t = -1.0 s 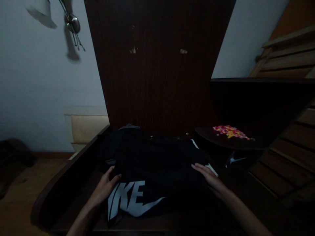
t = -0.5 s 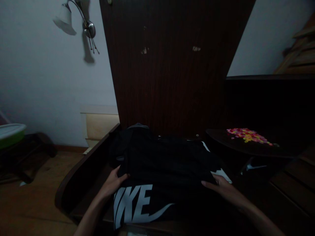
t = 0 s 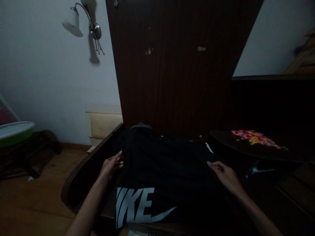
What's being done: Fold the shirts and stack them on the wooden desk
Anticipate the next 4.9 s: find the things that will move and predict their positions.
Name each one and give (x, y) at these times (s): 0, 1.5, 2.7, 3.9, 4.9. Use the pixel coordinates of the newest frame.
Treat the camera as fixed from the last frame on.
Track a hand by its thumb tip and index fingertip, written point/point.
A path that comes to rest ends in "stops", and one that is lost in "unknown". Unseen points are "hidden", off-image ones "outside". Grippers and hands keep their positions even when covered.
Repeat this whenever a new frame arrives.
left hand: (123, 152)/(121, 156) (144, 140)/(144, 135) (147, 144)/(145, 135) (145, 144)/(145, 137) (145, 144)/(145, 137)
right hand: (208, 162)/(209, 168) (195, 154)/(198, 161) (201, 159)/(202, 164) (209, 157)/(213, 162) (188, 155)/(180, 151)

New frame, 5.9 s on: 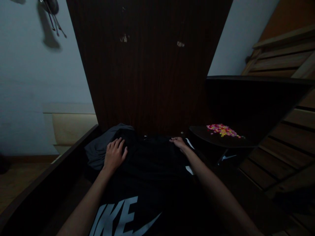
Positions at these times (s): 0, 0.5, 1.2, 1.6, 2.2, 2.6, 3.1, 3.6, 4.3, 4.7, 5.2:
black Nike T-shirt: (148, 184) (147, 184) (147, 184) (145, 183) (145, 180) (147, 184) (153, 192) (154, 192) (151, 195) (153, 177) (160, 160)
left hand: (126, 147)/(126, 140) (127, 147)/(126, 138) (120, 139)/(116, 131) (121, 132)/(120, 131) (117, 131)/(114, 133) (132, 131)/(131, 133) (150, 136)/(148, 138) (155, 142)/(152, 139) (149, 132)/(145, 126) (155, 132)/(146, 134) (144, 139)/(146, 142)
right hand: (170, 140)/(170, 141) (170, 142)/(173, 140) (171, 154)/(176, 149) (171, 139)/(172, 144) (173, 131)/(173, 134) (164, 130)/(164, 132) (151, 137)/(150, 138) (154, 136)/(149, 139) (150, 129)/(152, 128) (150, 102)/(155, 105) (165, 95)/(167, 97)

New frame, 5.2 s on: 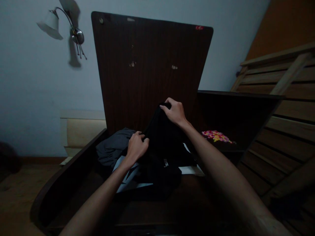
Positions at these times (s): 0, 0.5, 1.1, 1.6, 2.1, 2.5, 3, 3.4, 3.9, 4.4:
black Nike T-shirt: (157, 156) (157, 149) (154, 140) (143, 146) (150, 171) (150, 171) (151, 170) (152, 170) (150, 163) (153, 154)
left hand: (145, 139)/(146, 143) (144, 136)/(139, 140) (125, 138)/(129, 139) (117, 129)/(123, 130) (131, 166)/(127, 162) (119, 175)/(118, 167) (106, 173)/(105, 176) (106, 190)/(112, 172) (94, 166)/(104, 162) (100, 163)/(106, 157)
right hand: (161, 106)/(163, 107) (166, 99)/(169, 101) (177, 97)/(182, 100) (187, 111)/(192, 114) (179, 143)/(180, 144) (179, 147)/(180, 147) (179, 147)/(180, 147) (179, 147)/(181, 147) (182, 140)/(184, 143) (190, 132)/(193, 135)

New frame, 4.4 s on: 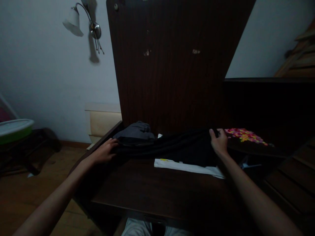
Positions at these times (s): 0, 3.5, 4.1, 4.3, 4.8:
black Nike T-shirt: (166, 148) (163, 163) stops
left hand: (117, 152)/(121, 147) (118, 152)/(114, 148) (118, 171)/(114, 173) (110, 166)/(109, 166) (115, 177)/(109, 172)
right hand: (211, 128)/(213, 132) (202, 147)/(204, 149) stops

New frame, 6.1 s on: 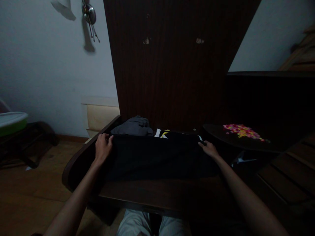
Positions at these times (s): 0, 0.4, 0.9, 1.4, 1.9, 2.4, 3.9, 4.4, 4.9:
black Nike T-shirt: (157, 158) (157, 159) (158, 157) (159, 159) (161, 162) (159, 162) (161, 163) (180, 162) (191, 162)
left hand: (113, 136)/(111, 137) (118, 139)/(114, 144) (115, 131)/(109, 134) (116, 139)/(110, 141) (120, 140)/(116, 135) (149, 155)/(148, 145) (124, 142)/(121, 135) (177, 135)/(176, 131) (183, 182)/(185, 161)
right hand: (198, 143)/(199, 143) (200, 147)/(203, 151) (204, 147)/(205, 147) (209, 159)/(207, 157) (212, 158)/(217, 157) (185, 153)/(187, 147) (148, 149)/(150, 145) (171, 140)/(167, 134) (204, 158)/(199, 150)

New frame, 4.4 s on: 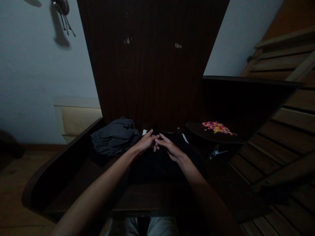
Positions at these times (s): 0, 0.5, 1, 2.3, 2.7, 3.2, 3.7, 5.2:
black Nike T-shirt: (165, 161) (176, 160) (176, 160) (174, 157) (165, 139) (167, 147) (169, 141) (165, 145)
left hand: (161, 135)/(160, 131) (168, 180)/(170, 159) (153, 184)/(165, 175) (152, 159)/(155, 144) (144, 138)/(144, 127) (149, 147)/(150, 138) (151, 142)/(150, 132) (167, 152)/(163, 141)
right hand: (155, 140)/(152, 135) (187, 154)/(183, 147) (192, 154)/(193, 145) (191, 151)/(190, 149) (184, 133)/(183, 131) (181, 144)/(181, 143) (184, 138)/(183, 135) (169, 137)/(171, 134)

